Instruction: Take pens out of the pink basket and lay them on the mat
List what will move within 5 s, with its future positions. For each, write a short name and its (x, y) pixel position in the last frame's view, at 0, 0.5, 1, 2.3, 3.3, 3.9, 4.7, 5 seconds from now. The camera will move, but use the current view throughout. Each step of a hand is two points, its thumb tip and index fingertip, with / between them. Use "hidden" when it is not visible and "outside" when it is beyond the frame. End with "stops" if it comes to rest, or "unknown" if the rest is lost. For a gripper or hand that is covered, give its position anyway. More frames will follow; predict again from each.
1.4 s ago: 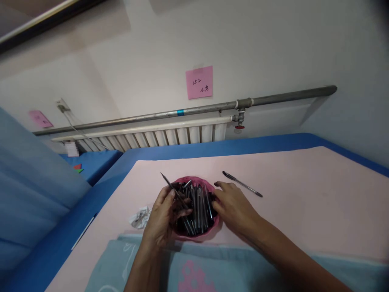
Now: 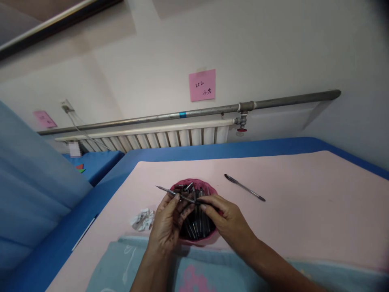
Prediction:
clear pen with black cap: (181, 196) (183, 196) (182, 196) (185, 200) (186, 200) (192, 200) (206, 192) (205, 192)
left hand: (181, 194)/(179, 189) (183, 194)/(182, 191) (184, 194)/(183, 192) (187, 195)/(185, 193) (191, 197)/(189, 195) (198, 202)/(197, 201) (167, 185)/(170, 191) (167, 186)/(171, 189)
right hand: (204, 204)/(196, 202) (206, 203)/(197, 199) (206, 207)/(198, 201) (202, 211)/(202, 211) (201, 213)/(205, 217) (205, 212)/(203, 216) (217, 201)/(212, 204) (217, 201)/(213, 205)

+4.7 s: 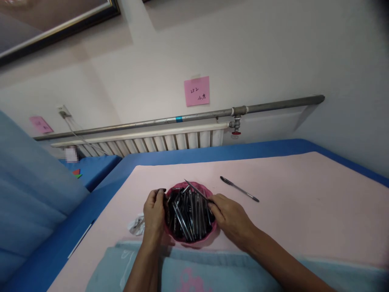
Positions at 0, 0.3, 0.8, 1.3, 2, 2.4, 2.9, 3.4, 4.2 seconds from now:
clear pen with black cap: (201, 194) (201, 194) (201, 194) (200, 195) (201, 195) (201, 194) (197, 200) (193, 202) (194, 207)
left hand: (164, 189)/(167, 194) (164, 189)/(168, 193) (167, 190)/(169, 193) (168, 190)/(169, 193) (165, 192)/(165, 190) (187, 209)/(189, 199) (169, 193)/(167, 191) (168, 193)/(165, 191) (182, 197)/(181, 196)
right hand: (212, 202)/(208, 206) (212, 203)/(208, 206) (211, 203)/(207, 207) (211, 203)/(208, 207) (212, 203)/(208, 207) (211, 203)/(208, 207) (210, 207)/(206, 209) (209, 209)/(205, 210) (204, 214)/(198, 213)

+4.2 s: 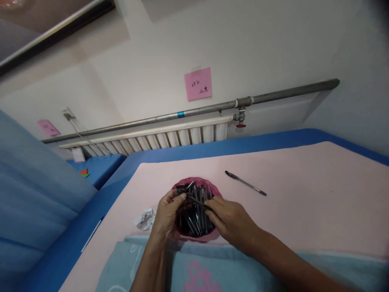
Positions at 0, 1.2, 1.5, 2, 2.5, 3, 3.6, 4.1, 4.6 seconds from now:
clear pen with black cap: (199, 203) (205, 192) (203, 199) (198, 200) (195, 202) (194, 203) (194, 200) (195, 202) (195, 204)
left hand: (186, 193)/(185, 192) (193, 202)/(196, 201) (173, 188)/(172, 187) stops
right hand: (210, 210)/(204, 208) (213, 201)/(208, 199) (212, 205)/(206, 204) (210, 207)/(205, 207) (208, 210)/(202, 211) (204, 212)/(198, 211) (207, 209)/(202, 208) (206, 210)/(201, 209) (204, 209)/(200, 212)

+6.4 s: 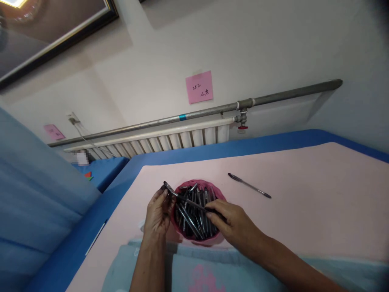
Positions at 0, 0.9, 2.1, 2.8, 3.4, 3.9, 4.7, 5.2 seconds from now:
clear pen with black cap: (197, 206) (212, 183) (243, 180) (246, 186) stops
uncapped clear black pen: hidden hidden hidden hidden (211, 197) (192, 200) (194, 204) (194, 204)
left hand: (168, 191)/(165, 188) (182, 192)/(181, 187) (185, 195)/(184, 197) (195, 206)/(193, 207) (182, 195)/(183, 198) (171, 193)/(167, 192) stops
right hand: (209, 212)/(203, 211) (226, 193)/(220, 193) (253, 185)/(258, 191) (216, 203)/(215, 198) (217, 200)/(214, 200) (210, 209)/(203, 206) (211, 210)/(205, 210) (211, 209)/(206, 210)

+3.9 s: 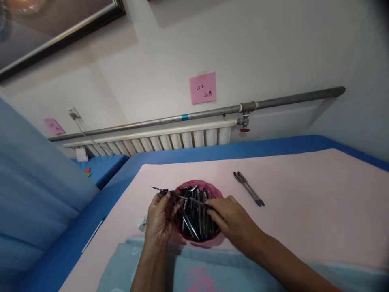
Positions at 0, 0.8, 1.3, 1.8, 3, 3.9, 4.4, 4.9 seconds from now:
uncapped clear black pen: (192, 200) (194, 204) (195, 204) (199, 203) (184, 199) (184, 198) (187, 198) (187, 199)
left hand: (171, 193)/(167, 192) (173, 192)/(169, 192) (173, 191)/(168, 192) (203, 206)/(203, 201) (185, 195)/(186, 193) (188, 195)/(186, 192) (190, 196)/(189, 192) (190, 197)/(189, 193)
right hand: (210, 210)/(203, 207) (211, 211)/(205, 211) (212, 211)/(206, 212) (210, 213)/(208, 211) (225, 206)/(216, 202) (211, 213)/(208, 212) (209, 213)/(205, 208) (209, 213)/(206, 213)

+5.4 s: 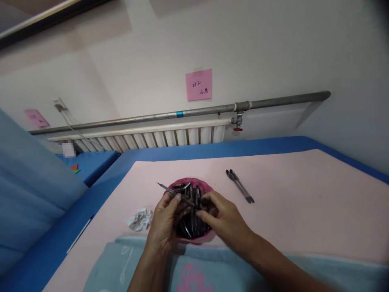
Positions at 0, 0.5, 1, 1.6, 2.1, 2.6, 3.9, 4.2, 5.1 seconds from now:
uncapped clear black pen: (179, 197) (181, 197) (181, 198) (202, 186) (203, 185) (202, 188) (188, 205) (190, 205) (202, 186)
left hand: (183, 194)/(182, 190) (183, 194)/(182, 191) (185, 194)/(186, 191) (173, 193)/(174, 188) (166, 196)/(168, 194) (181, 206)/(178, 205) (176, 194)/(174, 192) (180, 194)/(179, 194) (186, 203)/(190, 196)
right hand: (199, 210)/(201, 205) (199, 210)/(198, 213) (199, 211)/(199, 215) (204, 201)/(199, 199) (208, 198)/(203, 196) (208, 200)/(203, 197) (201, 217)/(194, 216) (201, 214)/(193, 210) (206, 197)/(201, 193)

